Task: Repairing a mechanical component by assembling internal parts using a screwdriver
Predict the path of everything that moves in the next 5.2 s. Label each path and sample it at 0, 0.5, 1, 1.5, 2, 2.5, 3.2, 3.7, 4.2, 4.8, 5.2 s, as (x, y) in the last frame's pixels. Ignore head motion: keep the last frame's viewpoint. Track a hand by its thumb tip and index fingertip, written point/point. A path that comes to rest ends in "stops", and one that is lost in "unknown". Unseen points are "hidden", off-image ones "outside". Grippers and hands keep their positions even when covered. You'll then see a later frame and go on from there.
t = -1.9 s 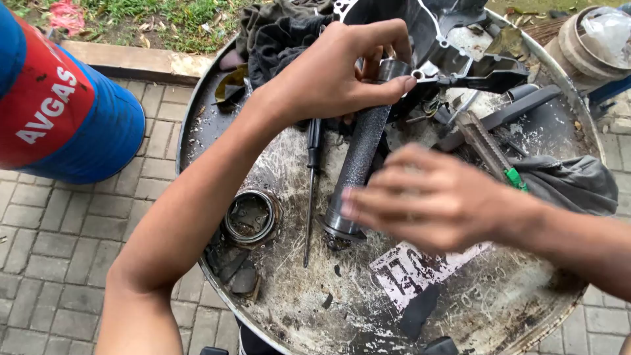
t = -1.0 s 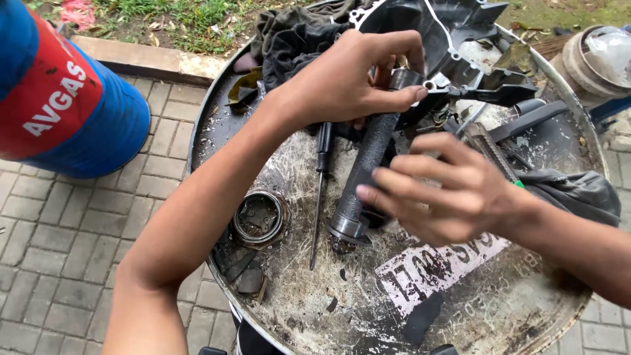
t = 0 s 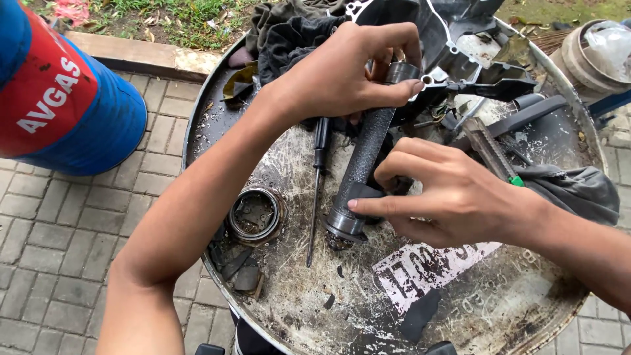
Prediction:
small dark piece of sandpaper: (366, 193) (361, 192) (376, 188) (368, 199) (368, 201) (368, 200) (369, 201) (374, 192) (383, 169) (374, 193) (373, 190)
left hand: (420, 90)/(411, 71) (418, 88)/(412, 69) (423, 91)/(418, 73) (425, 90)/(419, 75) (430, 96)/(425, 81) stops
right hand: (382, 211)/(352, 206) (389, 206)/(350, 204) (380, 201)/(359, 174) (367, 219)/(355, 181) (361, 217)/(354, 192) (363, 216)/(356, 190) (363, 217)/(357, 193) (368, 207)/(362, 184) (382, 184)/(377, 156) (379, 206)/(368, 173) (376, 205)/(367, 171)

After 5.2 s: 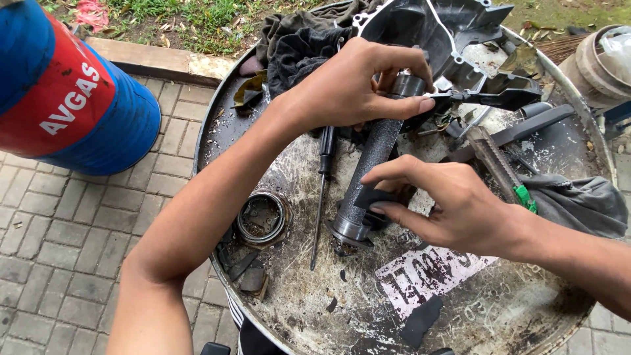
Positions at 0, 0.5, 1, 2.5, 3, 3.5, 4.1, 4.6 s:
small dark piece of sandpaper: (375, 197) (372, 203) (374, 200) (378, 205) (378, 205) (377, 205) (377, 206) (383, 187)
right hand: (377, 212)/(369, 179) (374, 219)/(362, 188) (377, 213)/(365, 184) (376, 217)/(362, 193) (376, 214)/(362, 192) (377, 216)/(361, 191) (376, 214)/(361, 193) (385, 198)/(370, 171)

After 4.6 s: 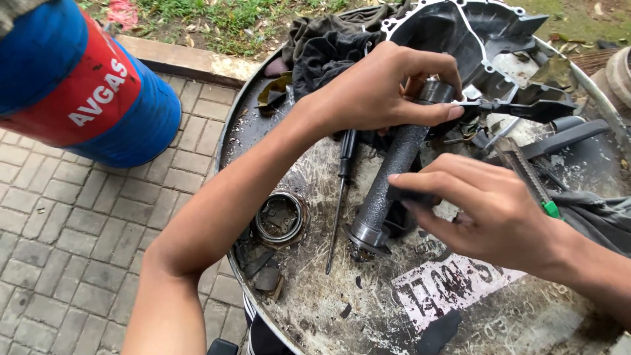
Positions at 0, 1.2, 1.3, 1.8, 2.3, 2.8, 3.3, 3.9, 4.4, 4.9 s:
small dark piece of sandpaper: (407, 194) (425, 163) (424, 162) (415, 148) (439, 155) (423, 164) (431, 163) (435, 157) (443, 146) (440, 150)
left hand: (462, 113)/(456, 100) (461, 115)/(454, 97) (458, 112)/(454, 95) (459, 111)/(451, 97) (460, 114)/(454, 100) (461, 110)/(455, 98) (459, 112)/(457, 99) (459, 111)/(456, 100) (450, 109)/(415, 95) unknown
right hand: (408, 205)/(395, 177) (422, 178)/(415, 155) (417, 187)/(413, 155) (424, 171)/(413, 156) (442, 173)/(448, 154) (429, 171)/(422, 165) (418, 187)/(414, 182) (443, 162)/(434, 158) (450, 141)/(448, 141) (451, 141)/(443, 146)

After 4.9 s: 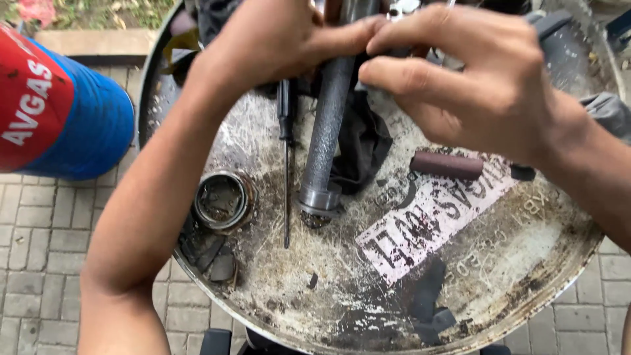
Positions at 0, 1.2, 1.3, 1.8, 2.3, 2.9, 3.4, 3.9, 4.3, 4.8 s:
small dark piece of sandpaper: (367, 77) hidden hidden (354, 56) (358, 48) (360, 36) (363, 35) (362, 38) (388, 13) (365, 41)
right hand: (376, 61)/(370, 70) (352, 133)/(334, 128) (358, 111)/(338, 107) (358, 86)/(344, 83) (364, 84)/(351, 70) (370, 65)/(356, 47) (365, 67)/(356, 46) (370, 60)/(354, 48) (404, 6)/outside (375, 53)/(369, 38)

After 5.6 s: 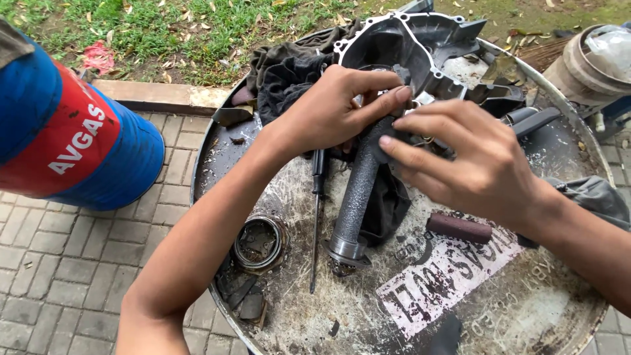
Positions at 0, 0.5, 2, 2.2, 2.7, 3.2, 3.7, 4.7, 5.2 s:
small dark piece of sandpaper: (387, 138) (391, 134) (396, 132) (392, 134) (397, 145) (399, 141) (402, 148) (452, 117) (431, 116)
left hand: (407, 98)/(382, 113) (406, 99)/(384, 115) (406, 98)/(384, 114) (407, 98)/(385, 115) (407, 101)/(385, 115) (408, 100)/(382, 114) (409, 100)/(383, 115) (411, 100)/(402, 115) (410, 101)/(399, 115)
right hand: (391, 153)/(386, 141) (397, 149)/(393, 134) (404, 141)/(399, 141) (401, 146)/(396, 138) (396, 167)/(395, 139) (397, 165)/(397, 136) (397, 167)/(398, 135) (461, 108)/(460, 107) (438, 121)/(443, 103)

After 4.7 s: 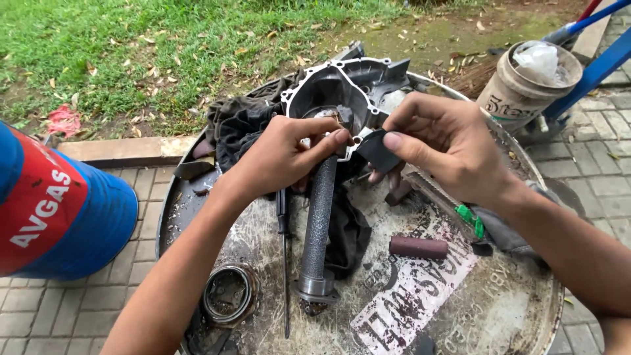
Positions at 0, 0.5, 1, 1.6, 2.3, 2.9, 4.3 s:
small dark piece of sandpaper: (378, 151) (362, 151) (346, 171) (345, 174) (345, 176) (339, 177) (340, 172)
left hand: (346, 138)/(343, 151) (345, 139)/(341, 150) (343, 140)/(334, 151) (342, 139)/(325, 152) (342, 138)/(329, 151) (343, 139)/(322, 153) (342, 138)/(330, 154)
right hand: (383, 143)/(383, 142) (369, 155)/(369, 139) (347, 181)/(341, 178) (342, 191)/(338, 181) (346, 186)/(338, 179) (350, 183)/(332, 176) (360, 166)/(330, 172)

